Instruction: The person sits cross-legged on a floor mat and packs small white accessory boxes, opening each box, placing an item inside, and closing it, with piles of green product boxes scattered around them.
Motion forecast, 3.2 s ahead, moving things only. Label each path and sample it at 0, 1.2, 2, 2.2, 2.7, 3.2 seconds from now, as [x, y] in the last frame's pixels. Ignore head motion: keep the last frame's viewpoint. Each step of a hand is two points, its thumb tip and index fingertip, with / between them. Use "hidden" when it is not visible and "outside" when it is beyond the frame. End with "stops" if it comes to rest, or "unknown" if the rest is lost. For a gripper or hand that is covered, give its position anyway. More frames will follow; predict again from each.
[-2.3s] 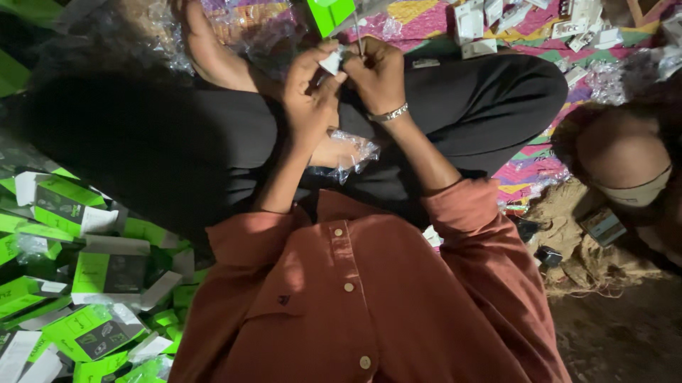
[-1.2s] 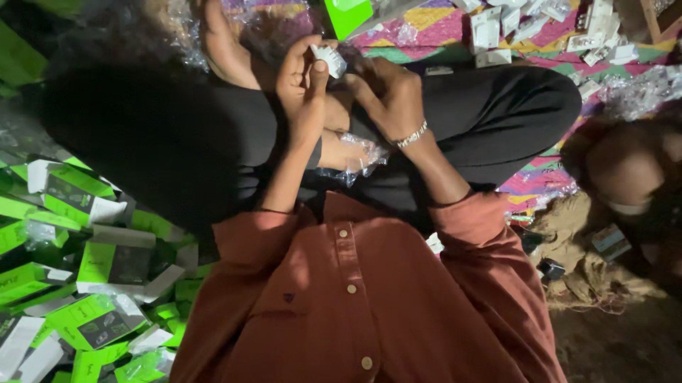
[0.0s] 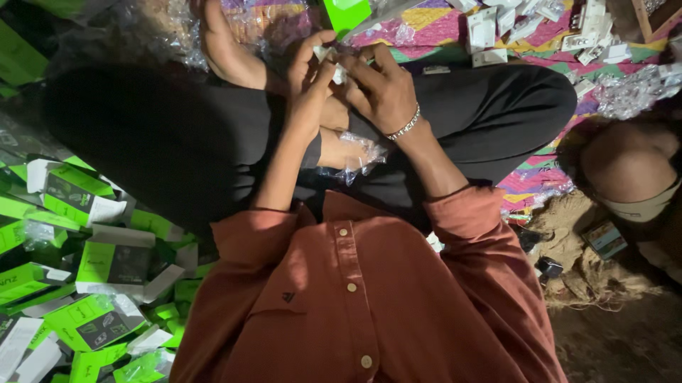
small white plastic switch: [331, 65] [354, 73] [353, 65] [360, 75] [356, 65] [345, 71]
left hand: [337, 60]/[334, 34] [351, 70]/[355, 44] [358, 86]/[353, 47] [360, 83]/[362, 50] [354, 77]/[350, 33] [352, 82]/[358, 47]
right hand: [350, 80]/[349, 62] [382, 46]/[382, 52] [363, 71]/[375, 71] [375, 64]/[383, 72] [365, 80]/[373, 74] [360, 91]/[361, 78]

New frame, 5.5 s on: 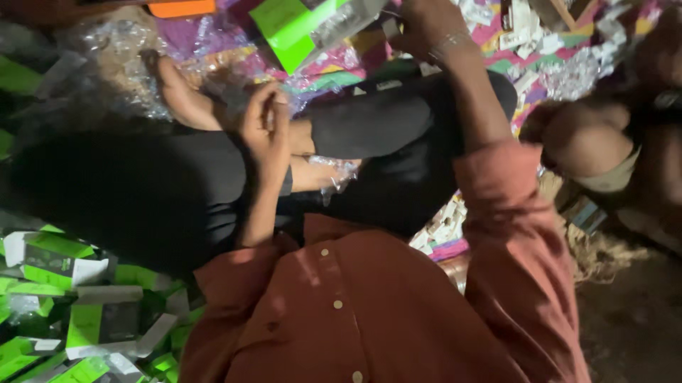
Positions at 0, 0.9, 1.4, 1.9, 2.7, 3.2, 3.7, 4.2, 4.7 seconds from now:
small white plastic switch: hidden [303, 108] [292, 114] [302, 120] [305, 113] [247, 91] [298, 104] [288, 104] [307, 97]
orange-handled screwdriver: hidden [314, 115] [307, 127] [325, 110] [344, 88] [316, 121] [323, 111] [329, 100] [336, 89]
left hand: [286, 100]/[278, 82] [280, 98]/[301, 89] [267, 96]/[291, 96] [284, 99]/[298, 100] [296, 106]/[304, 95] [242, 97]/[233, 77] [283, 98]/[287, 88] [273, 95]/[277, 87] [314, 112]/[301, 96]
right hand: [387, 43]/[399, 27] [315, 117]/[315, 110] [314, 142]/[306, 125] [312, 122]/[317, 113] [331, 99]/[327, 101] [323, 132]/[315, 122] [307, 122]/[311, 97] [339, 79]/[341, 77] [322, 95]/[328, 92]

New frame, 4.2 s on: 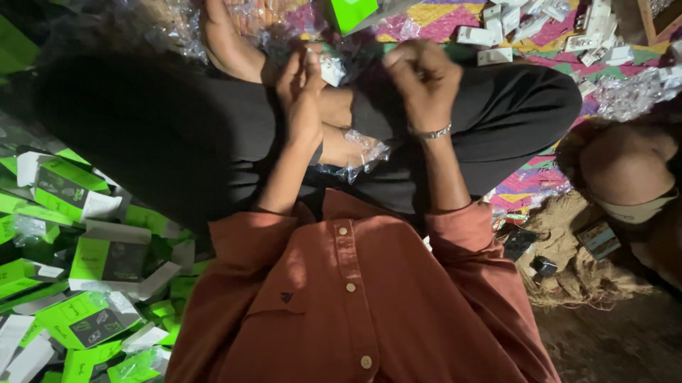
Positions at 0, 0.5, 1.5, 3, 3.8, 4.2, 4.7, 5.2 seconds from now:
small white plastic switch: [329, 69] [352, 66] [348, 77] [328, 60] [342, 102] [350, 123] [333, 92] [345, 71]
orange-handled screwdriver: [375, 74] [385, 63] hidden [353, 59] [383, 54] [398, 52] [402, 64] [376, 72]
left hand: [315, 57]/[320, 48] [356, 83]/[345, 63] [342, 86]/[344, 62] [322, 69]/[329, 51] [334, 67]/[338, 70] [365, 117]/[365, 87] [334, 80]/[336, 76] [328, 71]/[332, 54]
right hand: [393, 51]/[394, 51] [369, 66]/[375, 64] [365, 78]/[360, 77] [338, 77]/[329, 72] [346, 83]/[347, 70] [380, 56]/[378, 52] [375, 67]/[375, 66] [357, 86]/[359, 80]

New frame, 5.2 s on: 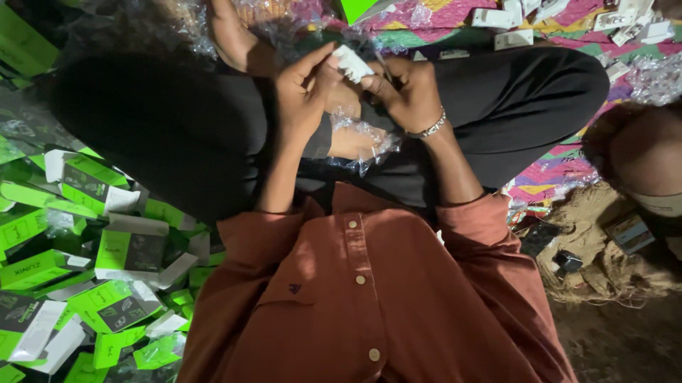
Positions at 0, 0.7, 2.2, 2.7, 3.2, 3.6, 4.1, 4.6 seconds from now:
small white plastic switch: [352, 64] [369, 64] [412, 57] hidden hidden hidden hidden hidden
small white plastic switch: hidden hidden hidden hidden hidden [360, 80] [348, 86] [329, 80]
orange-handled screwdriver: [383, 64] [390, 54] [425, 50] hidden hidden hidden [361, 86] [347, 119]
left hand: [334, 65]/[338, 47] [356, 75]/[359, 62] [358, 90]/[344, 100] [278, 44]/[295, 37] [339, 52]/[339, 30] [353, 49]/[371, 52] [343, 56]/[351, 52] [320, 47]/[328, 51]
right hand: [363, 79]/[365, 72] [363, 73]/[372, 62] [405, 57]/[401, 49] unknown

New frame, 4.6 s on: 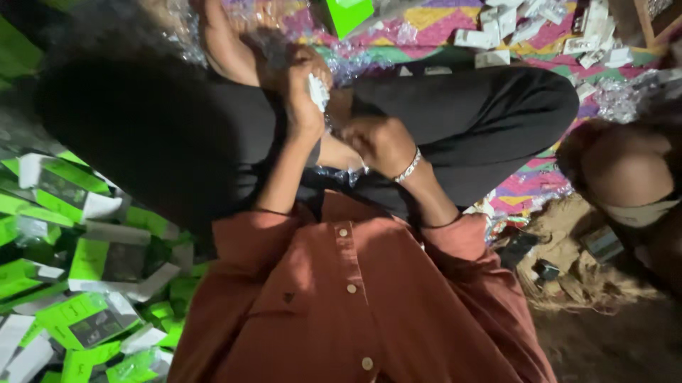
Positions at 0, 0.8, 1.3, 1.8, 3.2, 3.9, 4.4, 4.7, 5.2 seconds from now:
small white plastic switch: [318, 91] [343, 87] [352, 111] [346, 87] [335, 79] [343, 76] [357, 99] [355, 102] [353, 114]
orange-handled screwdriver: [335, 130] [359, 104] [374, 88] [395, 74] [432, 36] [391, 71] hidden hidden hidden
left hand: [309, 60]/[317, 64] [359, 89]/[347, 80] [351, 89]/[350, 83] [367, 97]/[357, 83] [354, 84]/[339, 65] [349, 81]/[337, 56] [366, 113]/[368, 72] [356, 101]/[352, 48] [358, 140]/[374, 72]
right hand: [347, 131]/[344, 123] [352, 97]/[359, 85] [367, 97]/[368, 100] [382, 69]/[373, 80] [412, 39]/[411, 29] [367, 75]/[373, 83] [413, 50]/[411, 50] [359, 117]/[367, 83] [354, 118]/[360, 114]

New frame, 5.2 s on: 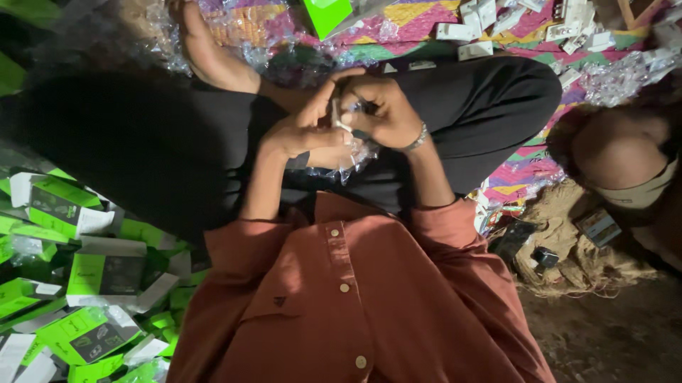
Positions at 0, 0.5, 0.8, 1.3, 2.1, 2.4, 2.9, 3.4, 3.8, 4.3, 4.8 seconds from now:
small white plastic switch: [340, 114] [344, 99] [342, 89] [288, 85] hidden hidden hidden hidden hidden hidden hidden
small white plastic switch: [455, 32] [455, 32] [455, 32] [455, 32] [455, 32] [446, 28] [322, 91] [295, 79] [290, 69] [301, 86] [301, 91]
orange-handled screwdriver: hidden hidden hidden hidden hidden hidden [382, 98] [375, 77] [369, 60] [327, 88] [316, 91]
left hand: [346, 139]/[358, 70] [343, 111]/[345, 76] [349, 102]/[345, 62] [268, 78]/[303, 68] [291, 78]/[331, 63] [313, 76]/[331, 63] [327, 69]/[335, 81] [280, 59]/[297, 61] [282, 64]/[296, 54] [286, 59]/[307, 60] [294, 65]/[299, 72]
right hand: [340, 117]/[346, 113] [354, 75]/[361, 75] [351, 75]/[357, 74] [328, 128]/[328, 71] outside [441, 27]/outside [387, 80]/[391, 71] [316, 97]/[332, 73] [372, 87]/[379, 72] [341, 107]/[332, 79] [331, 115]/[319, 88]

